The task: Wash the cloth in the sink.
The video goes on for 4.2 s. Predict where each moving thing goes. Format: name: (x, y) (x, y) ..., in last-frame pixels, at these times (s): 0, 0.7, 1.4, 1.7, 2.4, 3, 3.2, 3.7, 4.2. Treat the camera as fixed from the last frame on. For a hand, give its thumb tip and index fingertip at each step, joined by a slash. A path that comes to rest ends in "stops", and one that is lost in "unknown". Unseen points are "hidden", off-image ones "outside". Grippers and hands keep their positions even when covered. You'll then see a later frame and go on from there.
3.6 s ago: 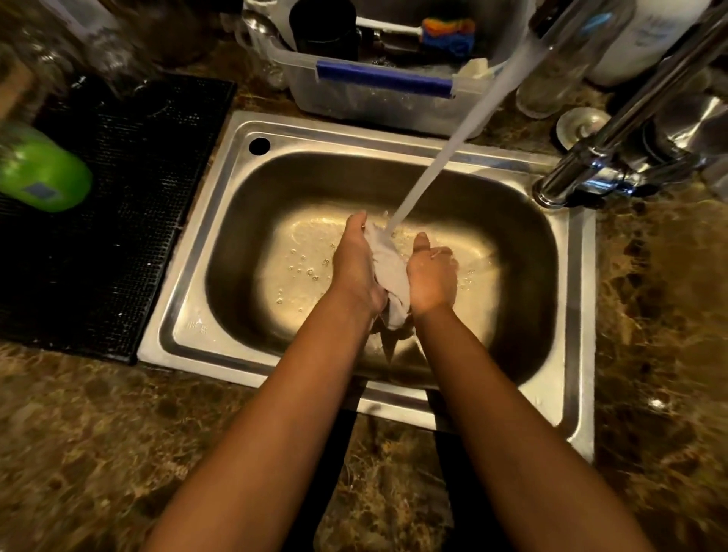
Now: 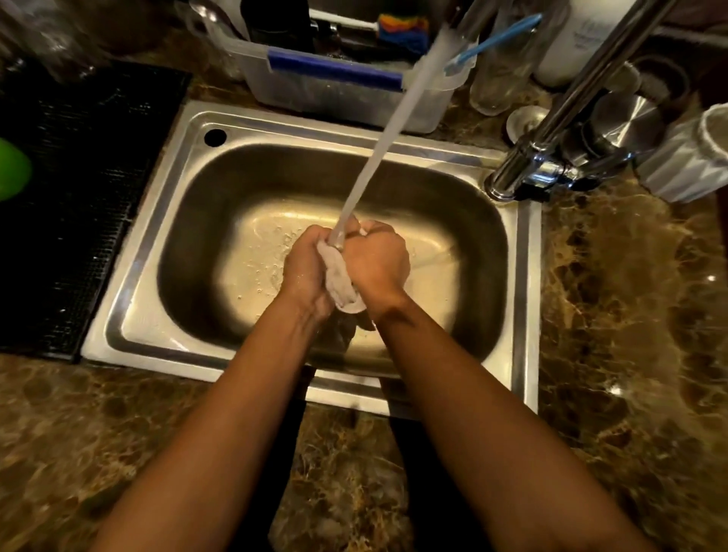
light grey cloth: (339, 277) (347, 274) (357, 262) (354, 249) (400, 254) (408, 263) (414, 274) (425, 290) (418, 286)
chrome faucet lever: (603, 167) (585, 170) (598, 158) stops
left hand: (325, 237)/(336, 257) (326, 202)/(336, 223) (378, 187)/(373, 211) (383, 153)/(375, 191) (374, 212)/(393, 228) (419, 234)/(440, 278) (440, 300)/(452, 297) (452, 328)/(448, 315) (429, 318)/(407, 312)
right hand: (355, 216)/(352, 244) (561, 161)/(597, 134) (367, 270)/(388, 215) (337, 270)/(338, 264) (416, 188)/(419, 219) (428, 189)/(418, 209) (450, 192)/(430, 182) (437, 198)/(456, 221) (410, 237)/(434, 248)

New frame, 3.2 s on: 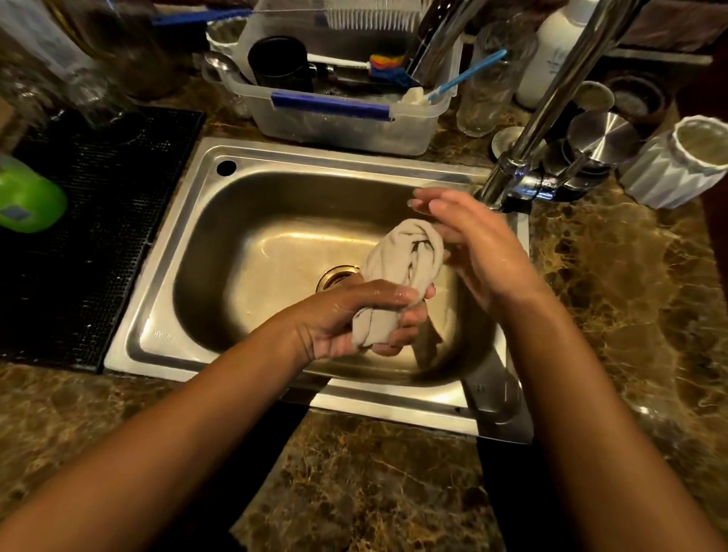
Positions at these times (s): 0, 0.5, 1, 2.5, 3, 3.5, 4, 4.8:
light grey cloth: (398, 279) (408, 293) (409, 294) (394, 259) (383, 255) (394, 260) (385, 252) (312, 209)
left hand: (420, 301)/(435, 300) (433, 327)/(433, 317) (421, 323)/(400, 319) (390, 257)/(386, 235) (394, 304)/(369, 293) (391, 282)/(367, 277) (378, 248)/(375, 230) (303, 261)/(299, 156)
right hand: (431, 205)/(414, 197) (414, 210)/(434, 230) (401, 249)/(424, 258) (376, 292)/(417, 291) (393, 308)/(380, 230) (390, 266)/(406, 255) (382, 292)/(389, 288) (325, 290)/(354, 206)

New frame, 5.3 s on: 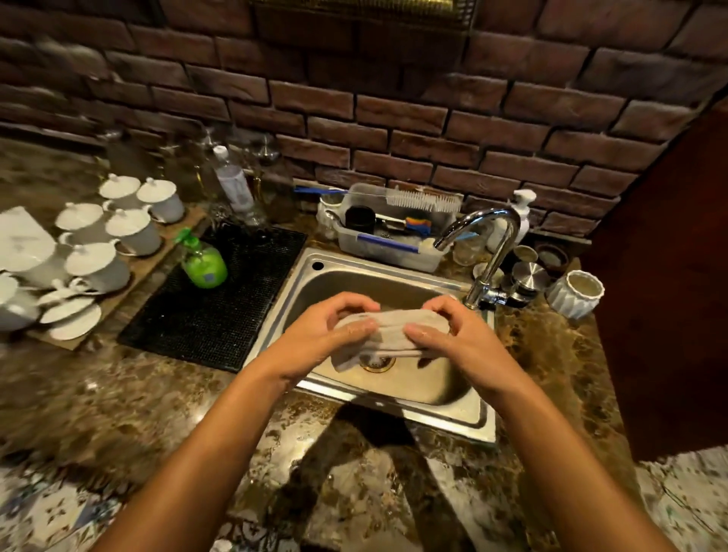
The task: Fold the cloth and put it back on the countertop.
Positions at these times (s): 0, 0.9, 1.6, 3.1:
light grey cloth: (390, 335) (365, 349) (174, 367) (137, 398)
left hand: (378, 328)/(379, 312) (318, 323)/(313, 325) (163, 322)/(173, 330) (132, 381)/(122, 384)
right hand: (407, 329)/(416, 323) (401, 346)/(417, 345) (177, 356)/(197, 347) (153, 383)/(164, 388)

